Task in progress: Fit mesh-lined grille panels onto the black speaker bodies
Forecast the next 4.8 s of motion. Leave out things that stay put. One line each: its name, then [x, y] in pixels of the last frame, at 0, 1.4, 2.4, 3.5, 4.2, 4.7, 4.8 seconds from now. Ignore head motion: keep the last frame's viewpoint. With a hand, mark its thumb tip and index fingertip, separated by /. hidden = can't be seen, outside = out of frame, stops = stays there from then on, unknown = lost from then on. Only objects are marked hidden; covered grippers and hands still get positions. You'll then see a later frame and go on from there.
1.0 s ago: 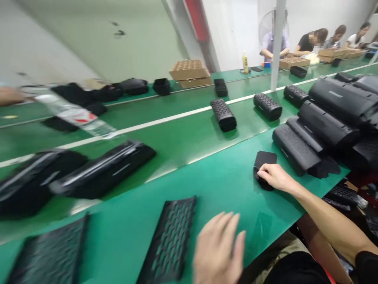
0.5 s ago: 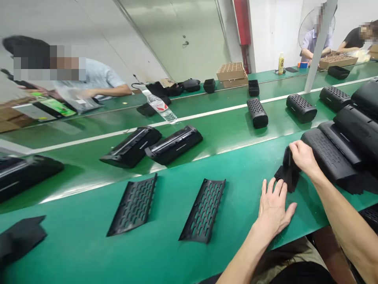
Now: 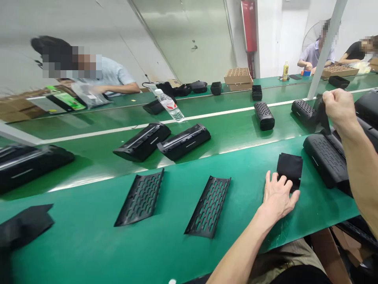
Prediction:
black slotted grille panel: [209, 207] [214, 207] [230, 237] [239, 243] stops
black mesh fabric sheet: [321, 114] [222, 207] [232, 241] [241, 246] stops
left hand: [298, 192]/[292, 190] [200, 226]/[204, 230] [196, 257]/[204, 241] [210, 262]/[216, 242] [211, 259]/[215, 243] [206, 260]/[216, 241] [206, 261]/[216, 240]
right hand: [320, 97]/[316, 107] [220, 186]/[222, 187] [240, 205]/[251, 199] [248, 209]/[258, 206] [247, 206]/[257, 205] stops

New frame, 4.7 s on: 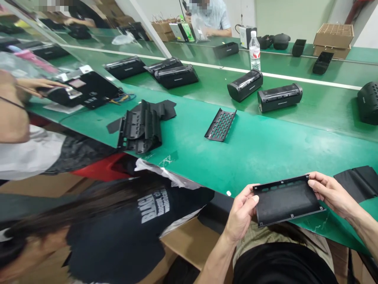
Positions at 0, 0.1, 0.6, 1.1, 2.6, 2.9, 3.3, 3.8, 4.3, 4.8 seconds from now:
black slotted grille panel: [288, 200] [288, 201] [288, 200] [288, 204] hidden [232, 195] [245, 202] [251, 195] [256, 180] [266, 174]
black speaker body: [279, 99] [279, 99] [279, 99] [279, 99] [283, 96] [308, 111] [268, 192] [254, 210] [252, 186] [265, 185]
black mesh fabric sheet: [288, 204] [288, 204] [288, 204] [289, 206] hidden [232, 196] [247, 202] hidden hidden hidden
right hand: [308, 179]/[307, 182] [309, 179]/[307, 182] [308, 181]/[307, 182] [309, 185]/[305, 179] [287, 77]/[284, 82] [337, 102]/[301, 114] [276, 177]/[276, 141] [272, 195]/[271, 145] [283, 199]/[292, 140] [289, 198]/[316, 160]

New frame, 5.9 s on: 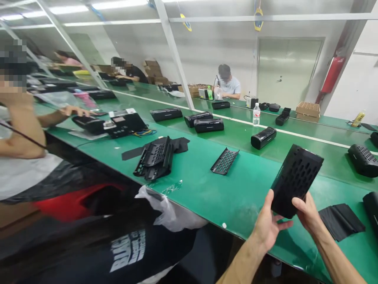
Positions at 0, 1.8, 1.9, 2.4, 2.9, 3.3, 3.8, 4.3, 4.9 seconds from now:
black slotted grille panel: [297, 178] [289, 209] [292, 211] [319, 142] [330, 146] stops
black slotted grille panel: [224, 162] [224, 162] [224, 162] [224, 160] [261, 181] [259, 186] stops
black speaker body: [295, 183] [287, 216] [292, 218] [318, 149] [327, 152] stops
black mesh fabric sheet: hidden hidden hidden hidden [334, 215] [340, 216] outside [339, 202] [279, 206]
left hand: [268, 188]/[275, 189] [265, 197]/[263, 183] [265, 194]/[264, 180] [225, 167]/[227, 167] [267, 202]/[271, 195] [334, 245]/[331, 224] [335, 240]/[331, 232] [335, 216]/[336, 214] [273, 208]/[270, 207]
right hand: [293, 199]/[290, 181] [314, 216]/[306, 209] [313, 216]/[306, 210] [321, 146]/[319, 148] [326, 204]/[331, 210] [337, 213]/[338, 221] outside [361, 187]/[356, 195] [288, 194]/[286, 198]

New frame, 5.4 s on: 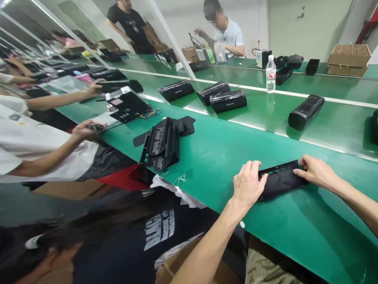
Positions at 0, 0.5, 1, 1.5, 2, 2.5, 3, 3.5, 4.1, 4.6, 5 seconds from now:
black slotted grille panel: [280, 178] [284, 186] [296, 209] [306, 220] [306, 222] [304, 221] [303, 222] [305, 222] [304, 223] [303, 227] [303, 224]
black mesh fabric sheet: [281, 182] [284, 190] [297, 213] [306, 225] [306, 226] [304, 225] [303, 225] [305, 226] [305, 227] [303, 230] [303, 227]
left hand: [262, 174]/[261, 166] [265, 175]/[260, 179] [273, 201]/[268, 195] [280, 215]/[275, 205] [278, 221]/[275, 208] [277, 219]/[276, 207] [277, 220]/[275, 207] [275, 214]/[274, 205] [277, 222]/[274, 205] [259, 212]/[271, 209] [253, 203]/[271, 210]
right hand: [296, 170]/[302, 168] [299, 169]/[301, 171] [314, 196]/[318, 193] [329, 205]/[326, 201] [328, 207]/[326, 201] [326, 207]/[326, 203] [326, 207]/[326, 202] [328, 208]/[327, 202] [330, 208]/[325, 202] [330, 208]/[325, 203] [327, 206]/[323, 202]

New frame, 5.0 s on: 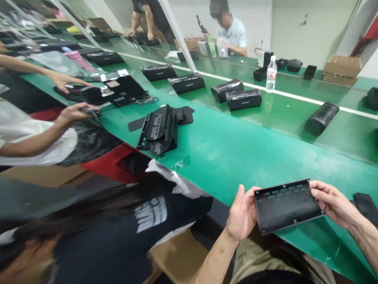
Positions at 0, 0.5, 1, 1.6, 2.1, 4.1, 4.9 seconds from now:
black slotted grille panel: [288, 207] [271, 195] [251, 193] [268, 185] [278, 180] [289, 188] [307, 172]
black speaker body: [322, 118] [317, 119] [338, 112] [295, 192] [282, 190] [304, 213] [320, 195]
black mesh fabric sheet: [288, 210] [271, 196] [249, 197] [263, 196] hidden hidden hidden
left hand: [245, 188]/[260, 197] [260, 182]/[284, 200] [238, 186]/[263, 187] [242, 192]/[272, 177] [254, 193]/[279, 171] [258, 188]/[271, 177] [289, 207]/[278, 162]
right hand: [309, 192]/[306, 191] [311, 130]/[310, 132] [351, 110]/[338, 115] [293, 187]/[293, 146] [278, 187]/[283, 140] outside/[339, 162] [351, 227]/[358, 175]

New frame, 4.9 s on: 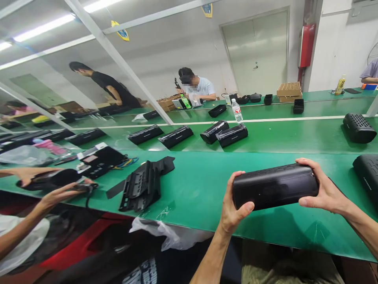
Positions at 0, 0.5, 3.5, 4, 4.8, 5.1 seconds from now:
black slotted grille panel: [275, 174] [273, 171] [323, 122] stops
black slotted grille panel: hidden hidden [231, 179] [260, 191] stops
black speaker body: [275, 186] [273, 183] [323, 127] stops
black mesh fabric sheet: hidden hidden [328, 190] [327, 188] [330, 185] [333, 184]
left hand: [251, 202]/[242, 173] [248, 195]/[241, 168] [239, 195]/[241, 195] [307, 212]/[309, 204] [327, 219]/[326, 201] [329, 219]/[328, 202]
right hand: [299, 201]/[298, 162] [300, 188]/[295, 162] [317, 166]/[323, 171] [333, 180]/[334, 188] [327, 185]/[329, 189] [335, 164]/[341, 168]

